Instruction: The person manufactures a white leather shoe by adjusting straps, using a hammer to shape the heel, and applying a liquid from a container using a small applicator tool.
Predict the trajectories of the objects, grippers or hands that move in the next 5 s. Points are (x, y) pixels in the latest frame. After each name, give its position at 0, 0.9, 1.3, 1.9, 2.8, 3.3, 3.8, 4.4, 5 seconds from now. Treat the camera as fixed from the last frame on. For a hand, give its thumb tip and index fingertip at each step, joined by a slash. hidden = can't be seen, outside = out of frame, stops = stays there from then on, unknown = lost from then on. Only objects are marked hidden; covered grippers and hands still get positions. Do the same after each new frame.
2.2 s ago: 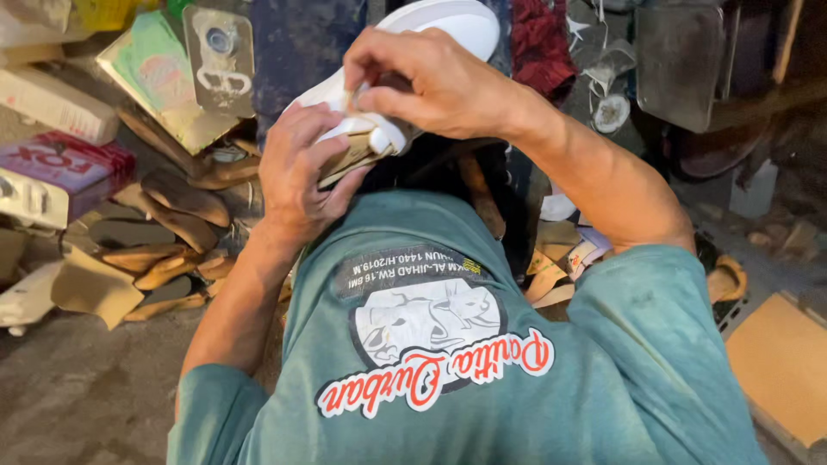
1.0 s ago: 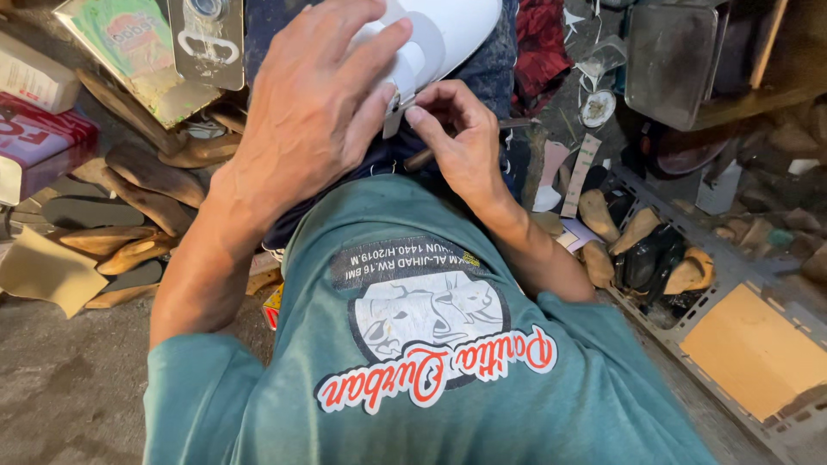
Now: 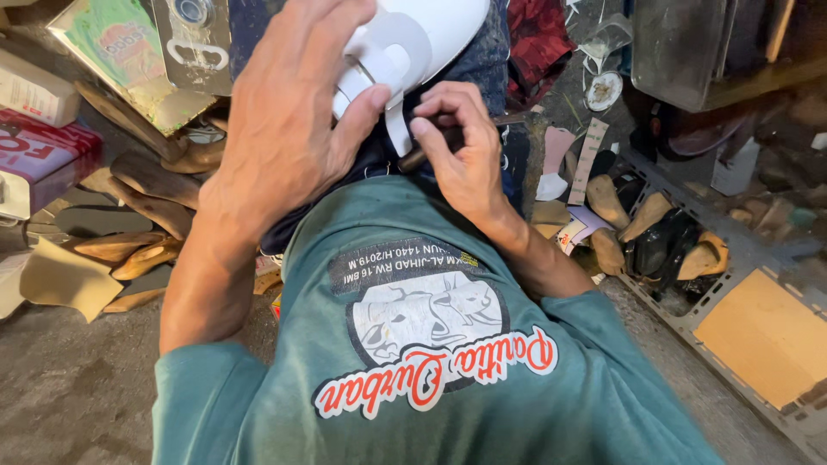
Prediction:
white leather shoe with straps: (385, 54) (360, 62) (357, 60) (342, 72) (328, 80) (322, 73) (343, 78) (384, 65) (388, 66)
left hand: (386, 90)/(369, 17) (375, 141)/(362, 75) (367, 161)/(335, 81) (355, 137)/(372, 80) (363, 154)/(331, 118) (349, 163)/(315, 96) (313, 136)/(320, 73) (348, 136)/(341, 102) (369, 107)/(362, 92)
right hand: (421, 128)/(422, 120) (402, 72)/(413, 73) (412, 111)/(414, 68) (499, 163)/(462, 148) (369, 71)/(375, 47) (358, 68)/(362, 65) (357, 158)/(359, 147) (374, 154)/(370, 156) (376, 146)/(372, 152)

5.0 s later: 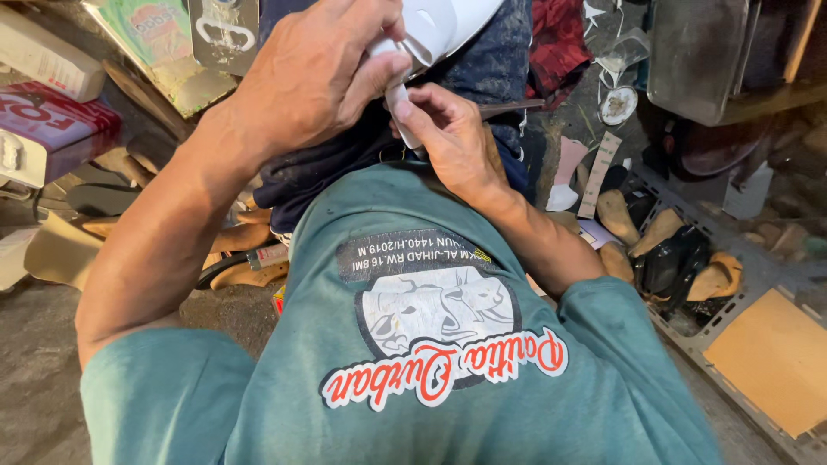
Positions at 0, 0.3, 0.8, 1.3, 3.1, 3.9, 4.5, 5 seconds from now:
white leather shoe with straps: (420, 28) (423, 28) (420, 38) (425, 33) (385, 41) (361, 34) (368, 30) (356, 29)
left hand: (399, 65)/(393, 49) (390, 74)/(382, 61) (392, 62)/(389, 61) (401, 73)/(398, 55) (347, 101)/(348, 36) (357, 77)/(352, 72) (370, 122)/(357, 47) (351, 102)/(375, 72)
right hand: (400, 113)/(395, 122) (398, 104)/(391, 103) (398, 95)/(397, 106) (408, 101)/(407, 113) (453, 30)/(458, 50) (445, 81)/(447, 74) (405, 27)/(425, 30) (472, 106)/(456, 99)

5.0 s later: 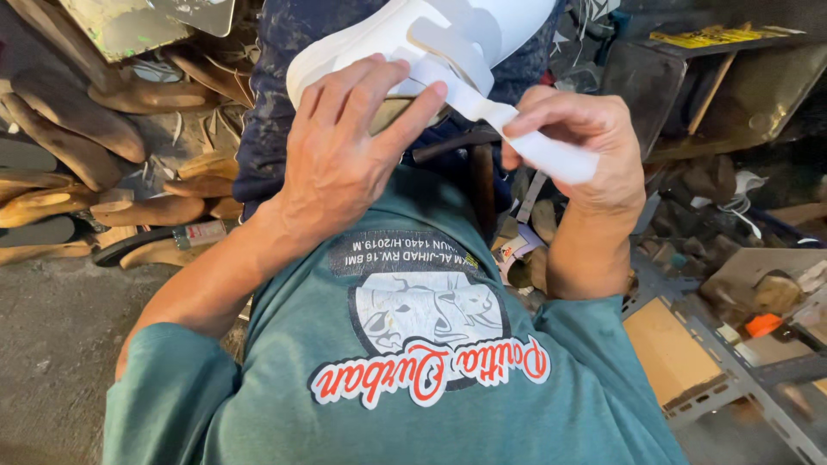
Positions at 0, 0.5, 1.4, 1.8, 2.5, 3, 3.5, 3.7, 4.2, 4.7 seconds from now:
white leather shoe with straps: (426, 45) (404, 35) (403, 24) (446, 36) (464, 44) (469, 41) (466, 51) (454, 40) (474, 48) (485, 68)
cobbler's hammer with wooden handle: (479, 158) (479, 158) (479, 158) (482, 152) (607, 106) (657, 82) (578, 53) (595, 70) (536, 123) (613, 107)
left hand: (404, 119)/(442, 96) (408, 116)/(406, 114) (397, 101)/(427, 63) (409, 143)/(440, 43) (414, 126)/(467, 64) (416, 132)/(475, 70) (414, 136)/(472, 70) (407, 131)/(468, 61) (423, 105)/(469, 27) (425, 126)/(480, 61)
right hand: (524, 147)/(509, 135) (456, 69)/(450, 51) (472, 121)/(482, 79) (458, 178)/(497, 177) (573, 120)/(582, 98) (590, 51)/(615, 104) (558, 49)/(582, 83) (555, 79)/(583, 108) (505, 126)/(528, 118) (569, 99)/(566, 104)

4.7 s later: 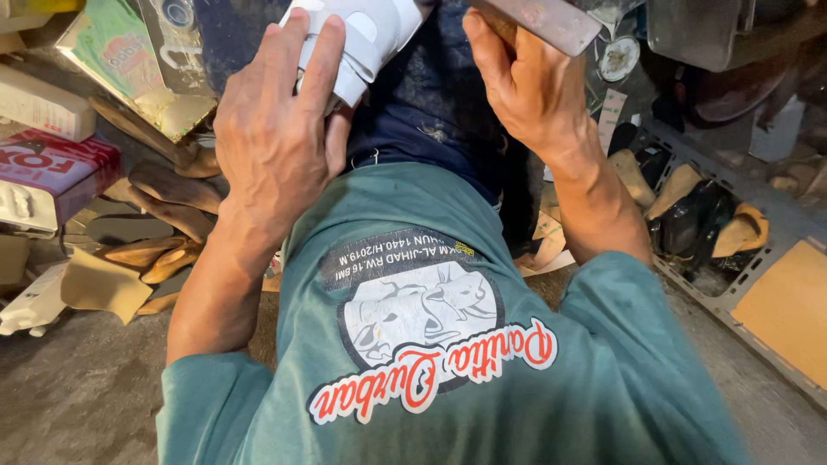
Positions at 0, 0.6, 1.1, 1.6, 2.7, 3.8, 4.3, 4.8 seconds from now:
white leather shoe with straps: (359, 36) (321, 42) (262, 54) (203, 62) (181, 63) (220, 104) (241, 101) (395, 123)
cobbler's hammer with wooden handle: (517, 19) (441, 136) (441, 136) (446, 132) (447, 147) (434, 147) (433, 143) hidden
left hand: (334, 117)/(337, 32) (311, 140)/(227, 76) (120, 27)/outside (63, 44)/outside (41, 53)/outside (59, 119)/(35, 76) (119, 140)/(74, 80) (209, 241)/(226, 7)
right hand: (476, 31)/(489, 36) outside/(534, 21) (407, 125)/(383, 80) (454, 150)/(459, 116) (478, 117)/(472, 101) (463, 124)/(453, 109) (457, 127)/(449, 110) (465, 185)/(412, 143)

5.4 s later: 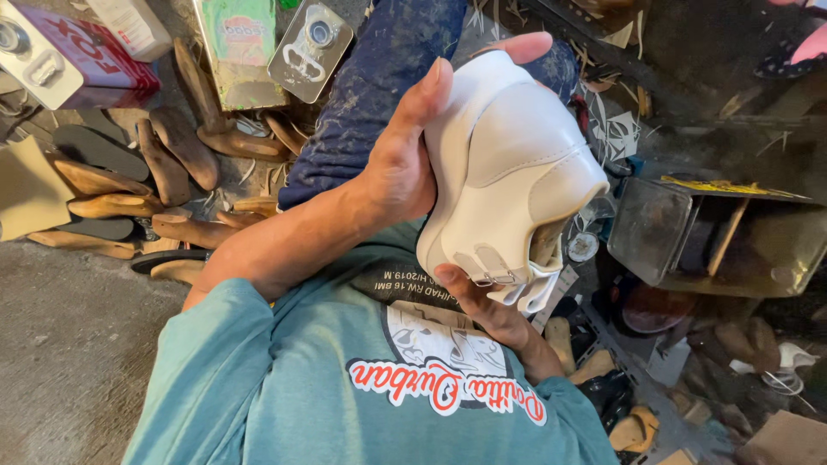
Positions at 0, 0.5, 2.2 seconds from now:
white leather shoe with straps: (507, 181) (568, 98) (471, 105)
cobbler's hammer with wooden handle: hidden (505, 212) (545, 145)
left hand: (443, 69)/(546, 50) (545, 188)/(557, 36) (454, 73)/(443, 76)
right hand: (466, 271)/(449, 271) (460, 224)/(546, 187) (515, 133)/(529, 116)

